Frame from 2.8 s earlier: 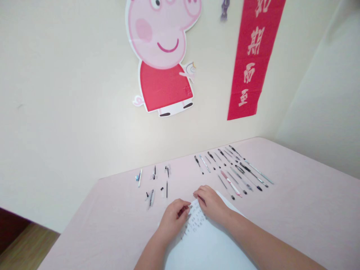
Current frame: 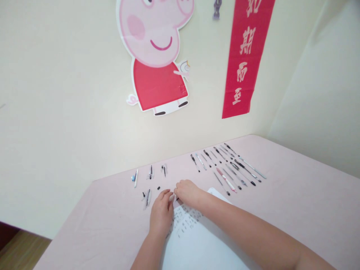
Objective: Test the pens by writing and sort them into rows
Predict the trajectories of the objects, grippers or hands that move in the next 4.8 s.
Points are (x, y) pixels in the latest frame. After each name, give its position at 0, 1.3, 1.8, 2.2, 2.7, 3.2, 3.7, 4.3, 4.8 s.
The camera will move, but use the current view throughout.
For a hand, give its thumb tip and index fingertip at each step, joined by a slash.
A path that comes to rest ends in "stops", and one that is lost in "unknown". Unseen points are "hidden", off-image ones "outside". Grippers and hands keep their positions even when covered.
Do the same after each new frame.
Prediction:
clear pen barrel: (172, 197) (164, 194) (165, 193) (171, 198) (173, 200) (169, 197) (166, 196) (169, 197) (169, 198)
black ink refill: (179, 200) (185, 197) (180, 203) (180, 204) (180, 203) (173, 197) (169, 196) hidden hidden
left hand: (169, 202)/(174, 194) (164, 193)/(161, 185) (164, 195)/(162, 190) (171, 198)/(169, 194) (174, 201)/(171, 197) (170, 198)/(168, 196) (167, 197)/(166, 194) (172, 198)/(169, 195) (174, 199)/(172, 198)
right hand: (178, 195)/(178, 196) (189, 203)/(182, 201) (189, 213)/(178, 209) (186, 210)/(180, 206) (183, 209)/(181, 201) (182, 210)/(180, 195) (189, 198)/(188, 201) (187, 200)/(185, 204) (185, 203)/(184, 207)

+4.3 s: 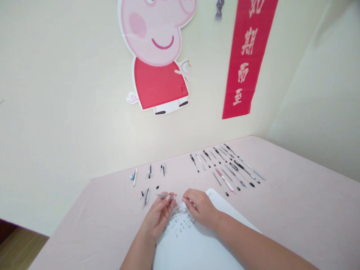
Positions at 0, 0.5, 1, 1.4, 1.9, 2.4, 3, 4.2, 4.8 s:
small black pen end cap: (157, 187) (157, 187) (157, 187) (157, 187) (169, 188) (184, 190) (183, 195) stops
right hand: (185, 200)/(183, 204) (183, 203)/(183, 207) (181, 187)/(177, 187) (165, 185)/(160, 181) (161, 188)/(159, 188) (183, 188)/(185, 191) (183, 195)/(184, 196) (183, 198)/(183, 195) (184, 199)/(184, 195)

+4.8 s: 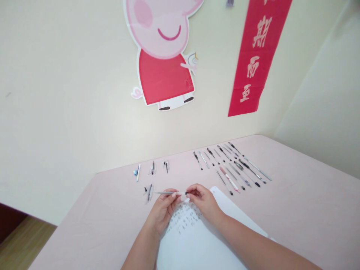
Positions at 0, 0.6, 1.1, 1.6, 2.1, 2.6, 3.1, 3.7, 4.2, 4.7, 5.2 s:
right hand: (187, 196)/(187, 192) (189, 196)/(189, 194) (189, 195)/(188, 195) (188, 195)/(187, 196) (188, 195)/(187, 197) (189, 196)/(187, 192) (189, 196)/(187, 196) (188, 194)/(189, 200) (189, 193)/(190, 204) (189, 193)/(188, 196) (190, 191)/(192, 202)

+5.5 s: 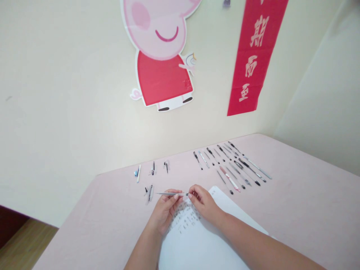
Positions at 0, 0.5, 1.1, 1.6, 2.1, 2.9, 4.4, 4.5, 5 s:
right hand: (189, 195)/(190, 198) (190, 192)/(190, 198) (190, 192)/(191, 200) (190, 192)/(192, 202) (188, 195)/(190, 199) (189, 193)/(192, 202) (190, 193)/(196, 205) (190, 192)/(194, 205) (189, 194)/(192, 203)

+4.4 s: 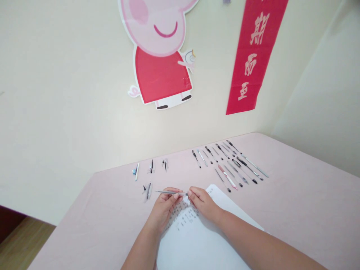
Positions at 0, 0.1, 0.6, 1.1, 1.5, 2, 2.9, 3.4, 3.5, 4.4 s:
clear pen barrel: (171, 193) (170, 192) (170, 192) (170, 193) (171, 191) (183, 200) (199, 184) (200, 184) (200, 183) (207, 190)
small black pen end cap: (187, 194) (187, 193) (186, 193) (186, 193) (182, 200) (178, 218) (209, 182) (210, 182) (210, 181) hidden
white sheet with handwriting: (194, 235) (194, 235) (194, 235) (194, 235) (194, 235) (194, 235) (199, 245) (198, 243) (198, 243) (200, 241)
left hand: (179, 194)/(179, 192) (179, 193)/(177, 191) (179, 194)/(178, 192) (180, 195)/(178, 192) (176, 190)/(177, 195) (187, 197)/(189, 208) (170, 202)/(171, 203) (170, 206)/(171, 205) (169, 207)/(171, 205) (166, 203)/(168, 203)
right hand: (188, 190)/(194, 202) (188, 190)/(191, 203) (187, 192)/(190, 201) (187, 192)/(192, 201) (188, 193)/(184, 199) (188, 197)/(179, 187) (191, 185)/(190, 198) (191, 185)/(190, 195) (191, 185)/(190, 196) (198, 193)/(200, 196)

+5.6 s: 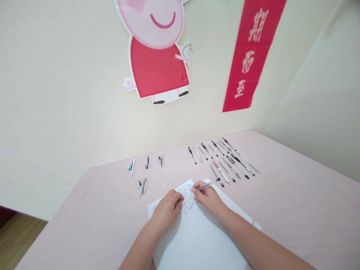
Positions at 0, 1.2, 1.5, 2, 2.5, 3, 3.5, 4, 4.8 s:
clear pen barrel: (202, 187) (206, 197) (206, 197) (205, 197) (206, 198) (206, 198) (210, 192) (209, 193) (208, 187)
small black pen end cap: hidden (216, 191) (215, 191) (213, 190) (214, 192) (214, 191) (220, 185) (220, 190) (221, 185)
left hand: (179, 204)/(184, 202) (182, 217)/(193, 212) (182, 218)/(193, 213) (181, 218)/(193, 213) (181, 217)/(194, 212) (182, 217)/(193, 212) (181, 217)/(193, 213) (172, 197)/(177, 195) (164, 186)/(162, 187)
right hand: (192, 189)/(194, 193) (199, 205)/(198, 206) (198, 206)/(197, 207) (199, 207)/(198, 208) (199, 206)/(198, 208) (199, 206)/(198, 209) (199, 203)/(199, 204) (198, 192)/(194, 197) (199, 189)/(199, 189)

